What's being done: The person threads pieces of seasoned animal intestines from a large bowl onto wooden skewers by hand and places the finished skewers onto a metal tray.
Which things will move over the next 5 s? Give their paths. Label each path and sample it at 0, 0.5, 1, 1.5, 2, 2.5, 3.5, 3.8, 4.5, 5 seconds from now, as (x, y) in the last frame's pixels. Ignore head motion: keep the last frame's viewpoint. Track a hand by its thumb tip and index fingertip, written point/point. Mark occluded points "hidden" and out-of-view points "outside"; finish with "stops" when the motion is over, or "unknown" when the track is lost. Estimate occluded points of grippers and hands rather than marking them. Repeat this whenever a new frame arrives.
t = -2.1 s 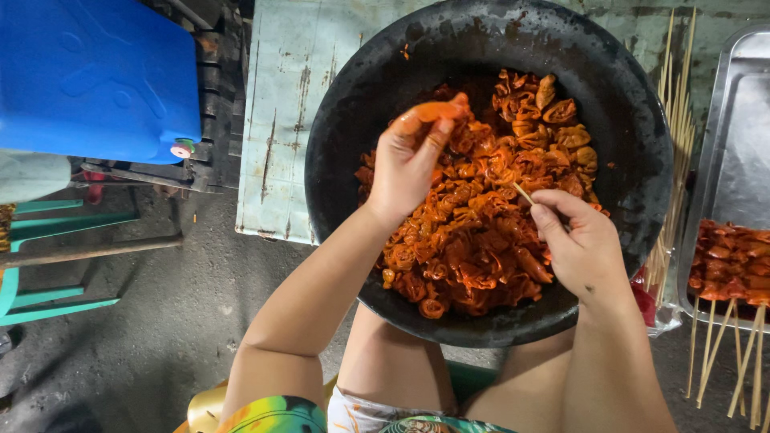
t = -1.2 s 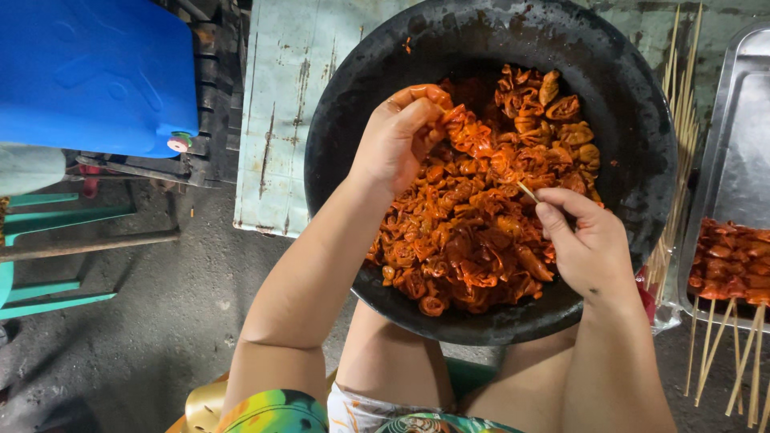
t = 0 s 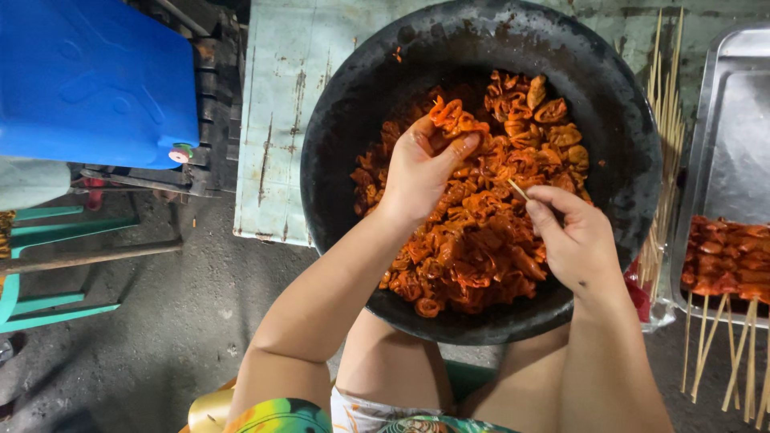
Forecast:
wooden skewer loaded with intestines: (500, 172) (501, 168) (509, 155) (560, 203) outside outside hidden hidden hidden hidden
thin wooden skewer: hidden hidden hidden hidden hidden hidden hidden outside (626, 250) (548, 227)
orange seasoned intestine piece: (455, 119) (457, 114) (461, 95) (515, 134) outside outside hidden hidden hidden hidden
left hand: (475, 134)/(473, 113) (496, 153)/(490, 129) (404, 230)/(395, 200) (412, 246)/(406, 228) (398, 242)/(395, 230) (399, 245)/(396, 232) (404, 252)/(401, 241) (404, 250)/(402, 239) (459, 153)/(458, 134) (485, 178)/(492, 169)
right hand: (529, 206)/(527, 196) (529, 204)/(525, 194) (538, 196)/(538, 180) (585, 248)/(586, 229) outside outside (700, 93)/(700, 97) outside (623, 297)/(600, 272) (567, 295)/(556, 262)

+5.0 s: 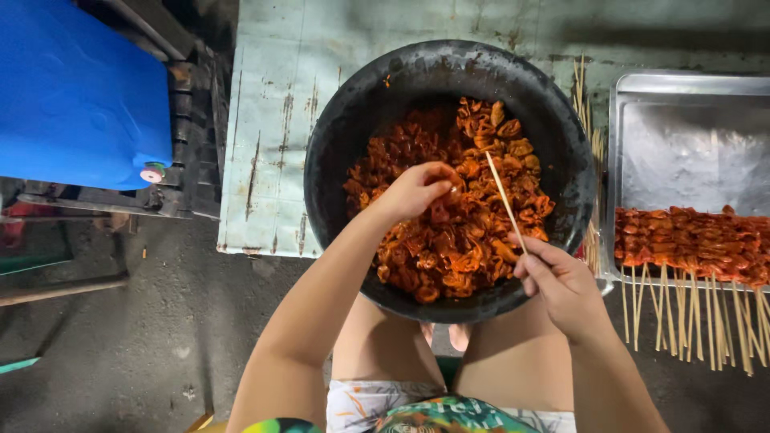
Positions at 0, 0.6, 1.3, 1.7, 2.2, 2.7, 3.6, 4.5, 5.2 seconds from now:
thin wooden skewer: (508, 209) (494, 229) (494, 238) (480, 246) (469, 249) (477, 250) (465, 253) (463, 236) (463, 235)
orange seasoned intestine strip: (443, 202) (385, 199) (421, 202) (420, 205) (417, 208) (421, 203) (425, 217) (431, 204) (429, 201)
left hand: (452, 180)/(457, 175) (393, 202)/(394, 189) (419, 193)/(427, 189) (417, 196)/(423, 195) (412, 201)/(417, 186) (412, 205)/(410, 174) (428, 211)/(427, 190) (426, 205)/(421, 187) (417, 190)/(420, 181)
right hand: (528, 259)/(516, 238) (520, 280)/(510, 265) (524, 284)/(513, 266) (516, 287)/(505, 264) (506, 289)/(495, 267) (514, 291)/(504, 271) (498, 289)/(484, 269) (495, 277)/(489, 260) (497, 276)/(489, 259)

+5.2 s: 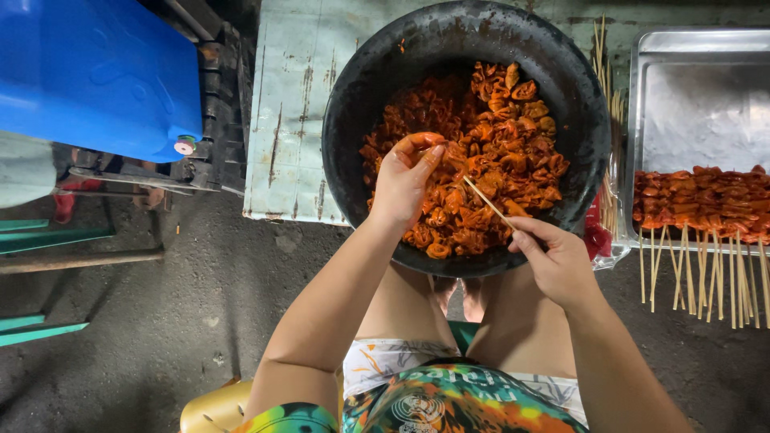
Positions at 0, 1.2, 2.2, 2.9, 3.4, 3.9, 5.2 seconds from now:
thin wooden skewer: (482, 197) (457, 179) (489, 206) (486, 208) (475, 191) (470, 191) (550, 154)
orange seasoned intestine strip: (449, 159) (459, 174) (487, 207) (483, 207) (476, 187) (471, 188) (549, 155)
left hand: (437, 147)/(440, 139) (455, 174)/(455, 162) (425, 156)/(429, 150) (431, 161)/(435, 154) (455, 186)/(458, 165) (470, 183)/(476, 172) (481, 121)/(480, 102)
right hand: (516, 236)/(509, 221) (488, 219)/(480, 212) (530, 247)/(522, 238) (524, 249)/(519, 238) (510, 237)/(502, 228) (503, 236)/(495, 230) (572, 206)/(564, 200)

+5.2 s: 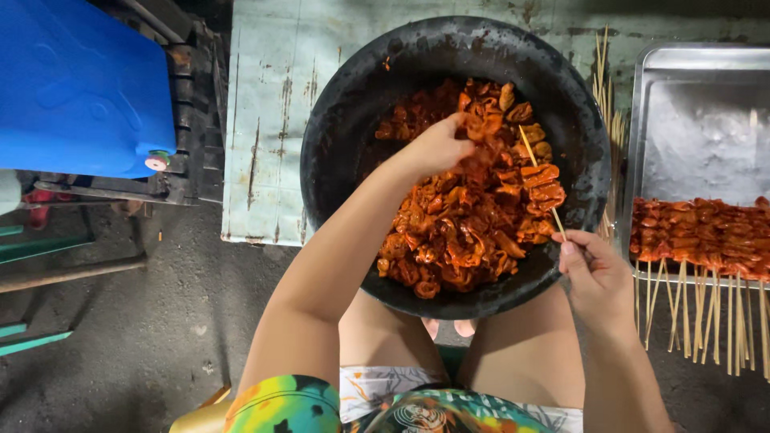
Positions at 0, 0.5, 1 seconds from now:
thin wooden skewer: (544, 188) (537, 209) (507, 227)
orange seasoned intestine strip: (543, 188) (536, 207) (505, 227)
left hand: (470, 145)/(470, 121) (410, 235)/(415, 220) (423, 254)/(421, 243)
right hand: (567, 246)/(558, 237) (559, 270)/(550, 263) (534, 292)/(526, 285)

